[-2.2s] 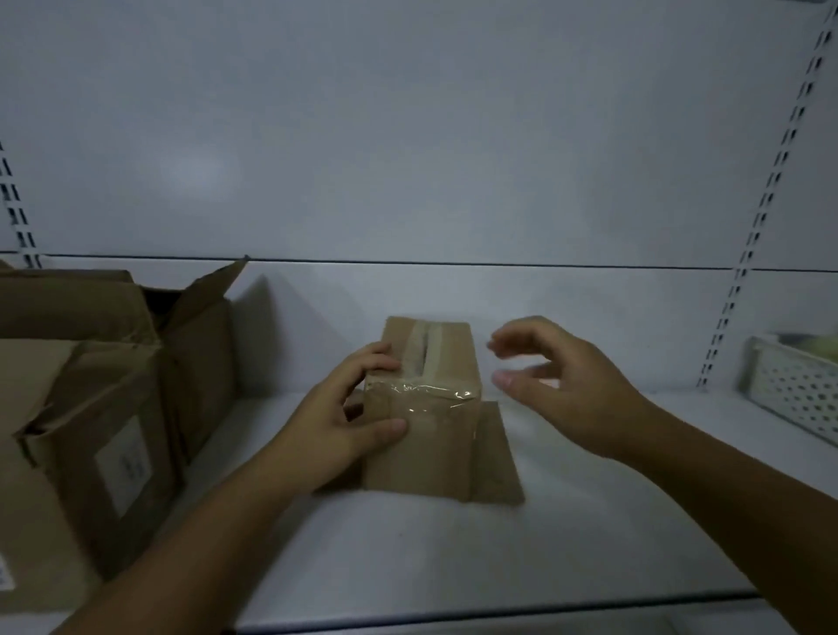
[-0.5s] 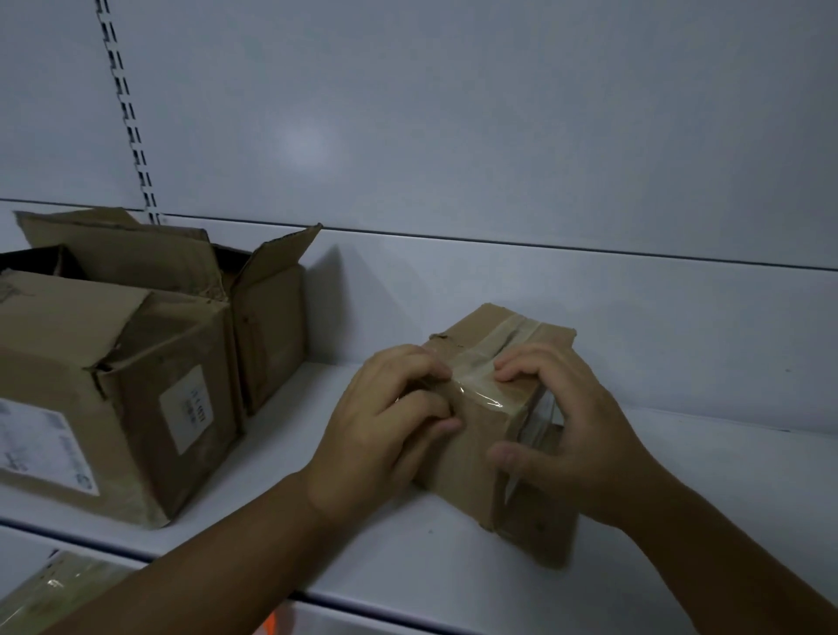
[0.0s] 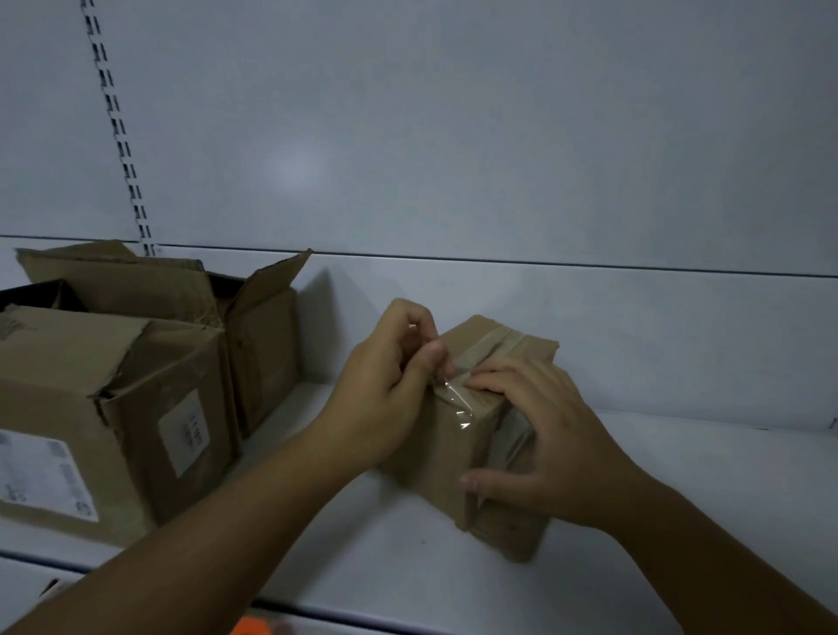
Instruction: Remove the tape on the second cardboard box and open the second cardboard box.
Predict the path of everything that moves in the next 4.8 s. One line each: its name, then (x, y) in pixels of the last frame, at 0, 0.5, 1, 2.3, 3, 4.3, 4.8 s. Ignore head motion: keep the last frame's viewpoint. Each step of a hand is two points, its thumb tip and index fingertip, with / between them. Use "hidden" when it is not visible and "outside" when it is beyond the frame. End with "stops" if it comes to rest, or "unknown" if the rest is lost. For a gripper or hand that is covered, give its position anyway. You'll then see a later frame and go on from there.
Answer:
small brown cardboard box: (471, 426) (474, 429) (469, 431) (462, 435) (475, 461) (502, 476) (490, 438)
strip of clear packing tape: (465, 380) (474, 375) (505, 346) (408, 352) (411, 365) (401, 349) (553, 228)
left hand: (441, 338)/(447, 338) (471, 432)/(507, 404) (494, 399)/(499, 393) (370, 284)/(419, 316) (414, 379)/(432, 345) (420, 374)/(450, 382) (393, 388)/(391, 332)
right hand: (456, 470)/(459, 381) (476, 452)/(471, 356) (463, 456)/(456, 362) (512, 430)/(472, 394) (405, 391)/(428, 394) (386, 355)/(402, 375) (536, 207)/(520, 230)

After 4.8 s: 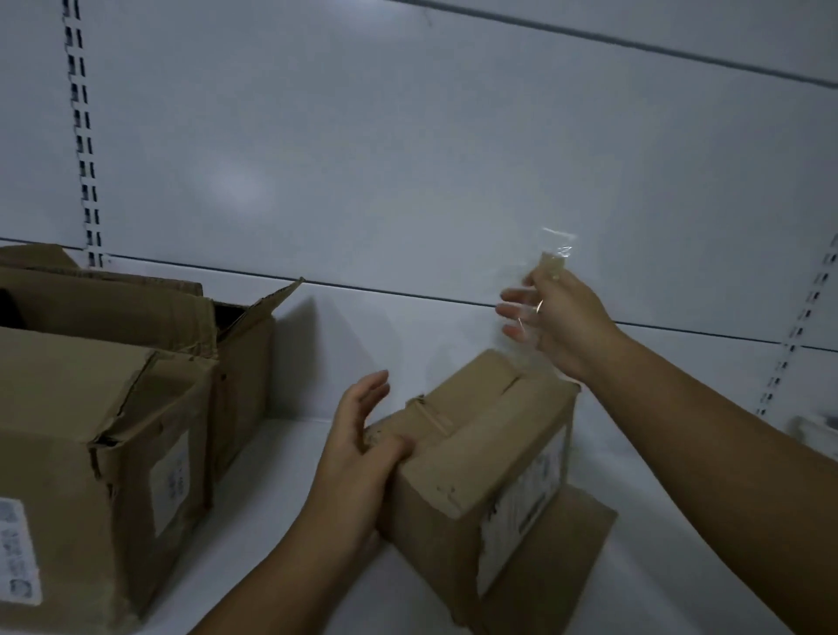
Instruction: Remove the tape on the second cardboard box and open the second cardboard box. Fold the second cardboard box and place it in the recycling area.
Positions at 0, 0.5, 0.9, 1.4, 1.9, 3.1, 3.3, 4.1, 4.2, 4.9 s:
small brown cardboard box: (478, 478) (483, 488) (522, 482) (522, 482) (522, 482) (522, 482) (522, 482) (517, 494) (545, 471) (646, 533)
strip of clear packing tape: (545, 281) (719, 374) outside outside outside hidden hidden hidden hidden hidden
left hand: (403, 430)/(405, 372) (471, 418)/(505, 425) outside/(837, 302) outside outside (781, 382)/(764, 369) (621, 382)/(611, 356) (537, 394)/(532, 383) (549, 390)/(533, 367) (531, 538)/(501, 443)
right hand: (534, 263)/(521, 282) (755, 314)/(741, 338) outside outside outside outside (781, 400)/(760, 394) (606, 465)/(601, 402) (642, 410)/(655, 384) (607, 444)/(587, 434)

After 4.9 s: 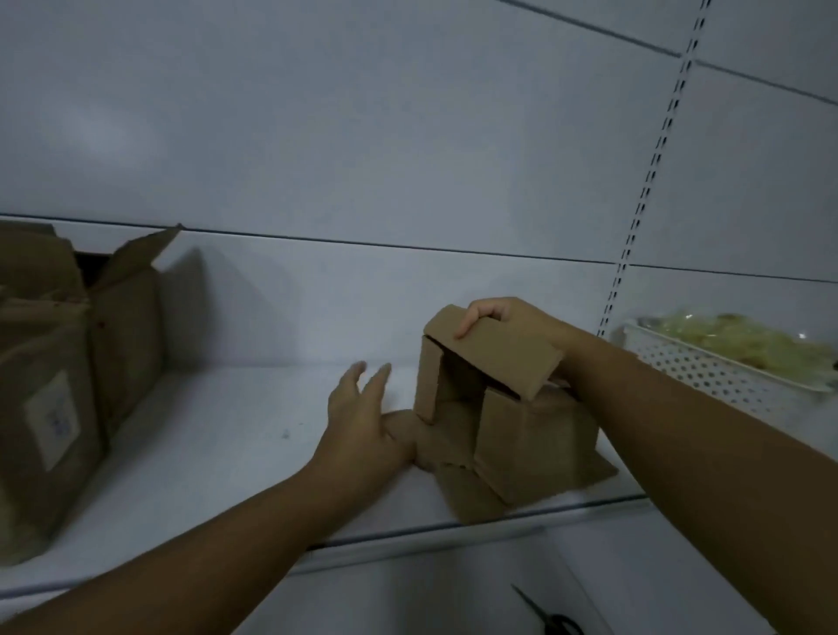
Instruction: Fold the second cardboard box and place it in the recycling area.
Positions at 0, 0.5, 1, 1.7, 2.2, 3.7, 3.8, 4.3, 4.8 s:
small brown cardboard box: (508, 412) (483, 413) (452, 419) (442, 431) (470, 429) (473, 407) (486, 400) outside outside
left hand: (416, 426)/(390, 358) (426, 439)/(448, 401) (385, 383)/(386, 360) (437, 402)/(444, 373) (459, 392)/(465, 372) (416, 391)/(401, 368) (428, 379)/(407, 349) outside/(836, 430) outside
right hand: (466, 342)/(456, 339) (421, 331)/(417, 338) (426, 353)/(427, 308) (447, 381)/(455, 388) (500, 450)/(487, 385) (555, 412)/(580, 411) (566, 415)/(595, 403) outside outside

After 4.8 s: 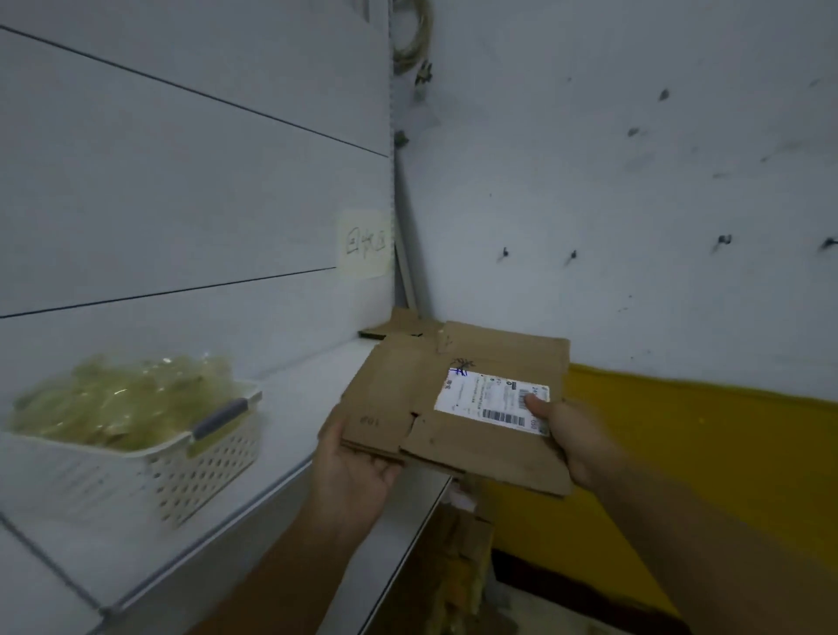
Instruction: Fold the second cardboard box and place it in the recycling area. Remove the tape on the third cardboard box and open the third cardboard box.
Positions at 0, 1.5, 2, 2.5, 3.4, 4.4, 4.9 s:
small brown cardboard box: (458, 403) (394, 344) (413, 334) (420, 338) hidden hidden hidden
left hand: (353, 406)/(381, 404) (355, 342)/(326, 349) (358, 349)/(342, 353) (362, 406)/(331, 419) unknown
right hand: (519, 396)/(514, 402) (417, 341)/(410, 339) (399, 351)/(383, 351) (370, 348)/(347, 360) unknown

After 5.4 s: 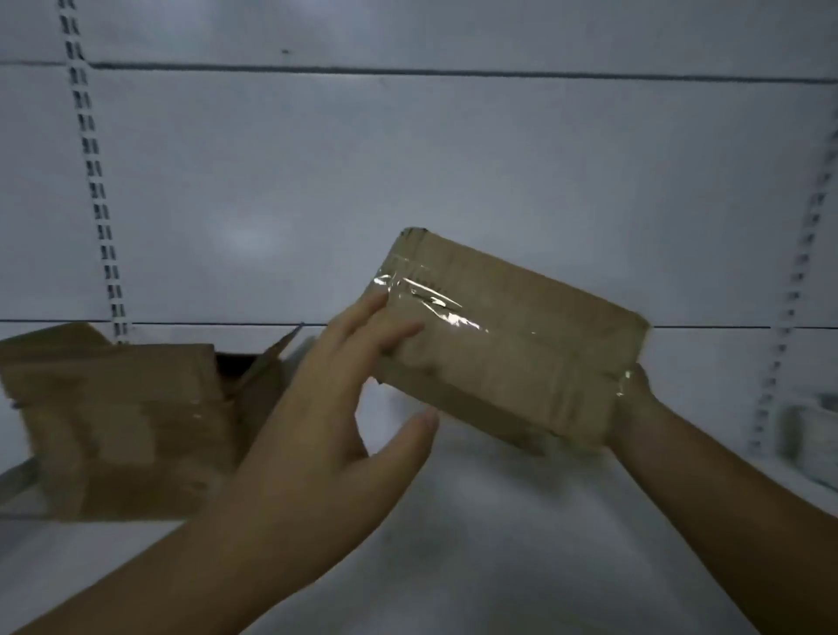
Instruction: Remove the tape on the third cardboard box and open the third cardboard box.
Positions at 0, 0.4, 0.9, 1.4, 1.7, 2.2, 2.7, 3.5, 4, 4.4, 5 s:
larger cardboard box with two white labels: (504, 340) (461, 478) (476, 480) (479, 476) (478, 483) (486, 513) (485, 486) (485, 477) (483, 481) (480, 482) (493, 491)
strip of clear packing tape: (471, 321) (458, 382) (462, 405) (459, 423) (461, 434) (485, 424) (485, 404) (524, 418) (540, 418) (538, 424) (568, 412)
left hand: (429, 424)/(435, 319) (416, 370)/(418, 339) (432, 500)/(424, 431) (441, 483)/(439, 495) (433, 472)/(418, 493) (516, 378)/(499, 399) (500, 423)/(491, 404) (487, 441)/(477, 438) (482, 444)/(478, 449) (484, 449)/(497, 423) (508, 453)/(508, 438)
right hand: (577, 356)/(562, 350) (526, 525)/(526, 563) (487, 406)/(467, 411) (497, 423)/(476, 428) (496, 418)/(484, 439) (501, 408)/(486, 443) (483, 417)/(481, 441) (546, 410)/(529, 426) (575, 383)/(545, 382) (520, 496)/(576, 498) (600, 393)/(630, 413)

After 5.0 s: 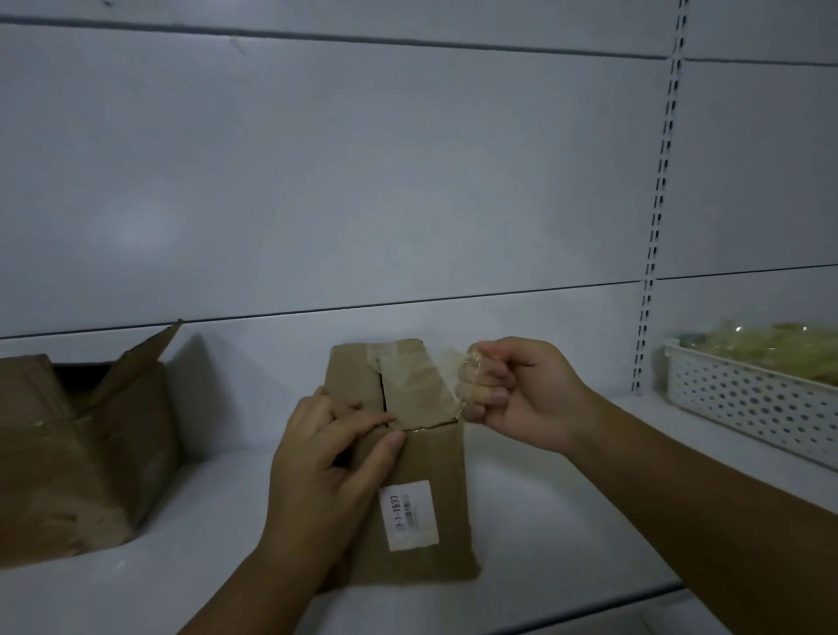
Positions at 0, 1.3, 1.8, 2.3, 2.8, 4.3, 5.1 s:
larger cardboard box with two white labels: (393, 465) (318, 472) (302, 468) (303, 465) (310, 465) hidden hidden
strip of clear packing tape: (452, 377) (461, 318) (510, 308) (487, 307) (431, 384) (746, 280) (734, 330)
left hand: (390, 424)/(394, 410) (274, 393)/(261, 437) (356, 366)/(358, 367) (363, 380)/(382, 362) (368, 381)/(391, 363) (732, 264)/(741, 265) (716, 331)/(720, 324)
right hand: (471, 354)/(501, 369) (515, 289)/(483, 304) (554, 286)/(550, 303) (531, 291)/(508, 311) (430, 346)/(445, 363) outside/(818, 244) (797, 320)/(784, 317)

